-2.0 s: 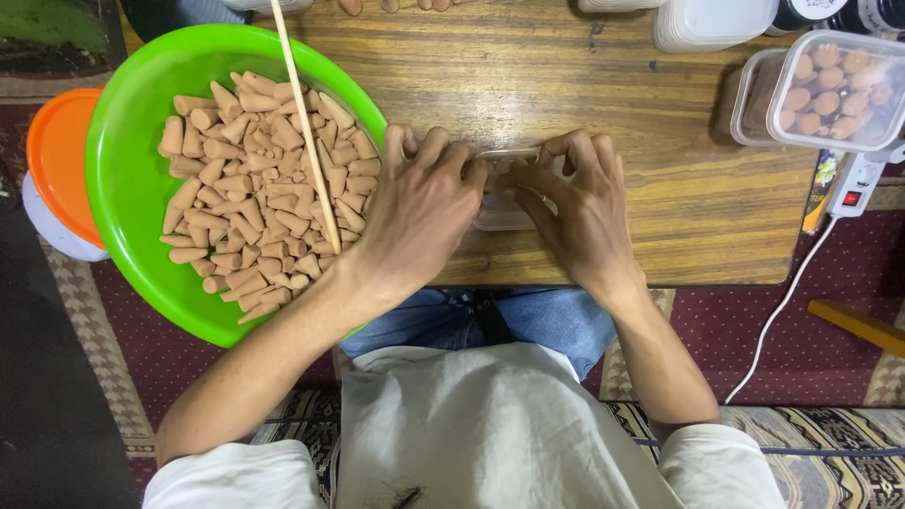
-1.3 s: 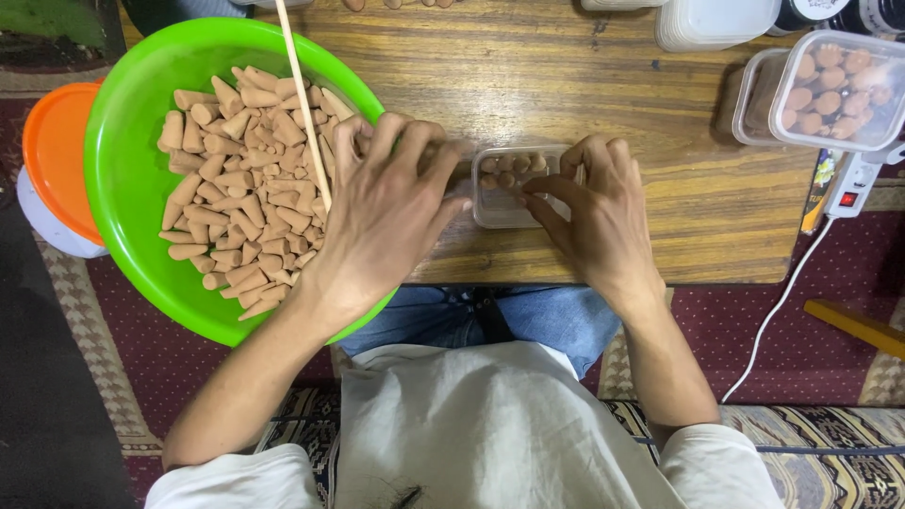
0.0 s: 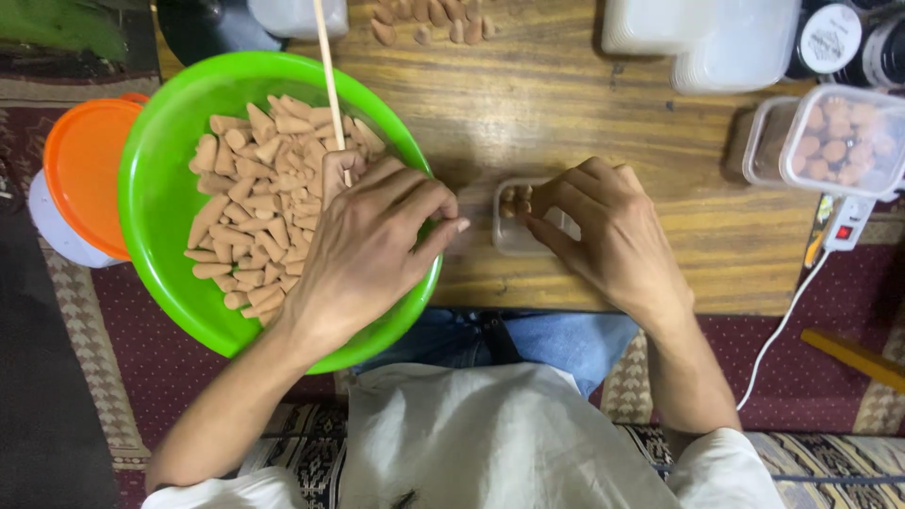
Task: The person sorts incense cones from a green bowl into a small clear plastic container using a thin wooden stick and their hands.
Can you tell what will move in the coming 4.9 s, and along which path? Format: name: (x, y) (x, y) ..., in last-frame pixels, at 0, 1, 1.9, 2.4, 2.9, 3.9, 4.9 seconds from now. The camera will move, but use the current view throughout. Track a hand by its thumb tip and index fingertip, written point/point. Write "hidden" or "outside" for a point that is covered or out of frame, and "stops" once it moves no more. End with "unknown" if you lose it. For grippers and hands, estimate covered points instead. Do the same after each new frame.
brown incense cone: hidden (435, 21) (513, 81) (562, 155) (556, 214) (572, 214) hidden
left hand: (459, 223)/(440, 220) outside (388, 9)/(398, 32) (384, 7)/(388, 49) (423, 37)/(450, 28) (510, 228)/(561, 203) (505, 217)/(557, 184)
right hand: (524, 223)/(537, 212) (450, 12)/(467, 19) (544, 91)/(546, 72) (594, 173)/(613, 155) (574, 231)/(584, 214) (568, 226)/(580, 222) (564, 222)/(576, 225)

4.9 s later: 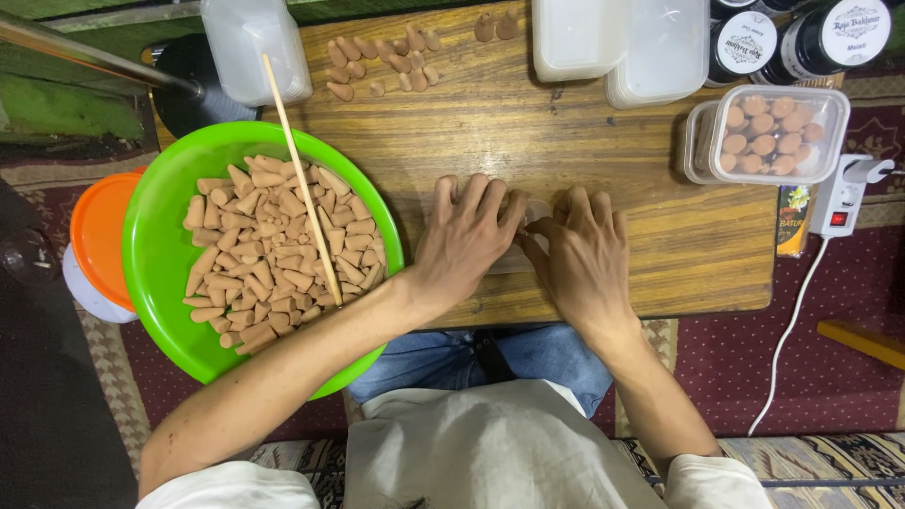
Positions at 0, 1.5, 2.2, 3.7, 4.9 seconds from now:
left hand: (471, 239)/(510, 204) (355, 85)/(379, 69) (374, 69)/(401, 73) (462, 264)/(469, 263) (452, 266)/(464, 257)
right hand: (525, 238)/(538, 240) (438, 92)/(436, 73) (444, 86)/(437, 78) (491, 265)/(493, 255) (489, 269)/(487, 258)

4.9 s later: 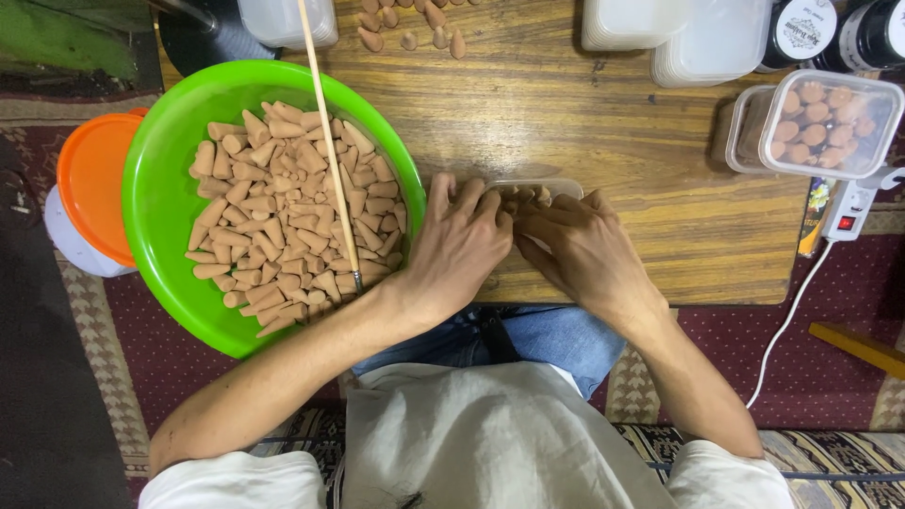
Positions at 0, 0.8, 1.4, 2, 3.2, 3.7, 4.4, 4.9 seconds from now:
brown incense cone: (458, 45) (458, 45) (456, 39) (491, 63) (547, 232) (550, 230) (545, 231) (542, 232)
left hand: (476, 239)/(489, 231) (480, 212)/(464, 165) (416, 92)/(399, 41) outside/(381, 39) (442, 204)/(479, 166) (511, 240)/(529, 231) (508, 234)/(527, 225) (490, 248)/(495, 221)
right hand: (518, 244)/(515, 232) (541, 165)/(539, 151) (462, 32)/(457, 7) (491, 61)/(481, 44) (571, 251)/(581, 236) (562, 246)/(566, 246) (556, 245)/(559, 245) (561, 246)/(561, 238)

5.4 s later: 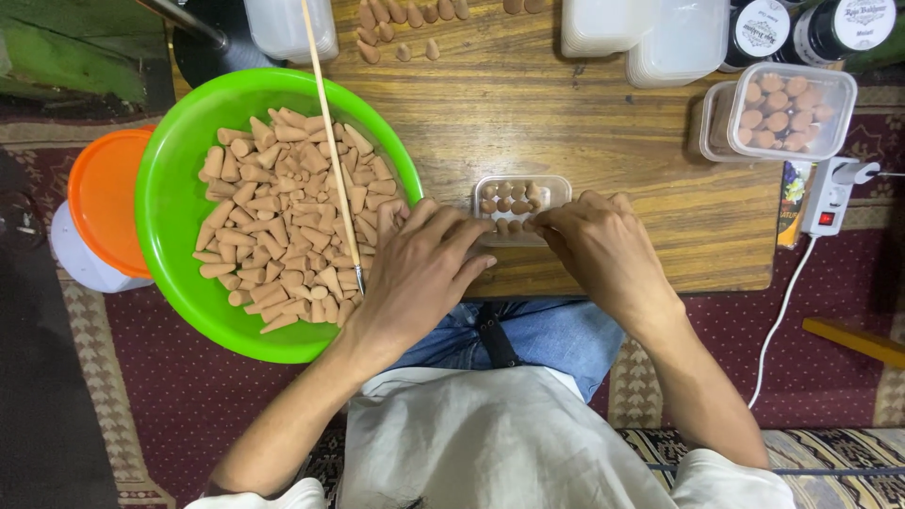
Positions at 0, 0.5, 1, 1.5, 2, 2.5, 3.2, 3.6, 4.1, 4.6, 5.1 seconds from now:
brown incense cone: (431, 49) (431, 49) (431, 49) (431, 49) (431, 49) (431, 49) (431, 49) (431, 49) (431, 49) (426, 50) (465, 67)
left hand: (487, 263)/(486, 233) (487, 255)/(486, 225) (492, 261)/(484, 232) (493, 266)/(483, 236) (494, 268)/(488, 242) (485, 269)/(448, 183) (492, 332)/(515, 303) (384, 228)/(385, 220) (366, 96)/(344, 53) (377, 46)/(356, 19) (364, 59)/(385, 78)
right hand: (543, 233)/(542, 226) (546, 238)/(547, 222) (550, 241)/(550, 225) (535, 241)/(541, 231) (556, 224)/(555, 209) (584, 219)/(585, 163) (585, 232)/(584, 200) (547, 166)/(530, 153) (448, 46)/(442, 11) (413, 25)/outside (471, 38)/(459, 23)

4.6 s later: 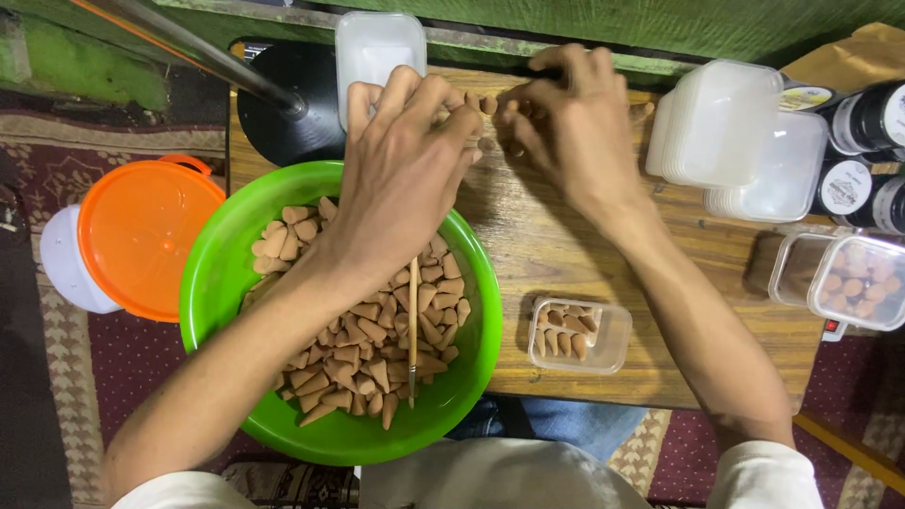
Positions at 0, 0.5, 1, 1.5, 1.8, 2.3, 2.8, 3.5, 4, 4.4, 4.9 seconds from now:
brown incense cone: (513, 146) (565, 187) (615, 240) (566, 388) (554, 428) (618, 370) (631, 329) (574, 325) (558, 310) (548, 314) hidden
brown incense cone: (474, 143) (496, 156) (524, 171) (537, 451) (521, 481) (520, 459) (540, 399) (561, 349) (550, 334) hidden hidden
left hand: (481, 156)/(468, 130) (449, 147)/(468, 171) (511, 173)/(515, 174) (521, 471)/(520, 464) (515, 507)/(522, 462) (521, 477)/(528, 455) (543, 409)/(551, 400) (564, 345)/(564, 351) (557, 337)/(553, 330) (556, 347)/(540, 316) (563, 373)/(532, 316)
right hand: (508, 123)/(518, 99) (585, 169)/(573, 149) (623, 257)/(635, 223) (580, 410)/(569, 370) (565, 451)/(556, 410) (638, 381)/(649, 359) (631, 348)/(654, 337) (578, 338)/(579, 331) (574, 340)/(578, 330) (571, 337)/(569, 326) (557, 334)/(557, 320)

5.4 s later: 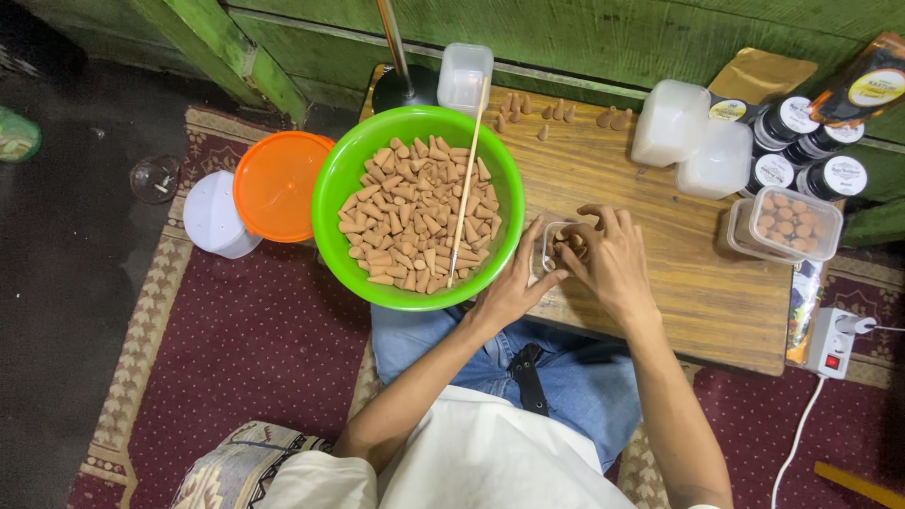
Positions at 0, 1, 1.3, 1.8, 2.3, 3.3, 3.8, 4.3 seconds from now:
left hand: (566, 274)/(543, 215) (559, 269)/(544, 217) (559, 268)/(547, 217) (555, 269)/(542, 219) (553, 265)/(538, 217) (553, 263)/(537, 221) (589, 331)/(578, 268) (518, 158)/(509, 135)
right hand: (563, 249)/(569, 236) (565, 247)/(575, 237) (565, 244)/(575, 235) (618, 252)/(624, 237) (605, 264)/(613, 240) (596, 256)/(603, 240) (631, 247)/(629, 231) (564, 165)/(565, 151)

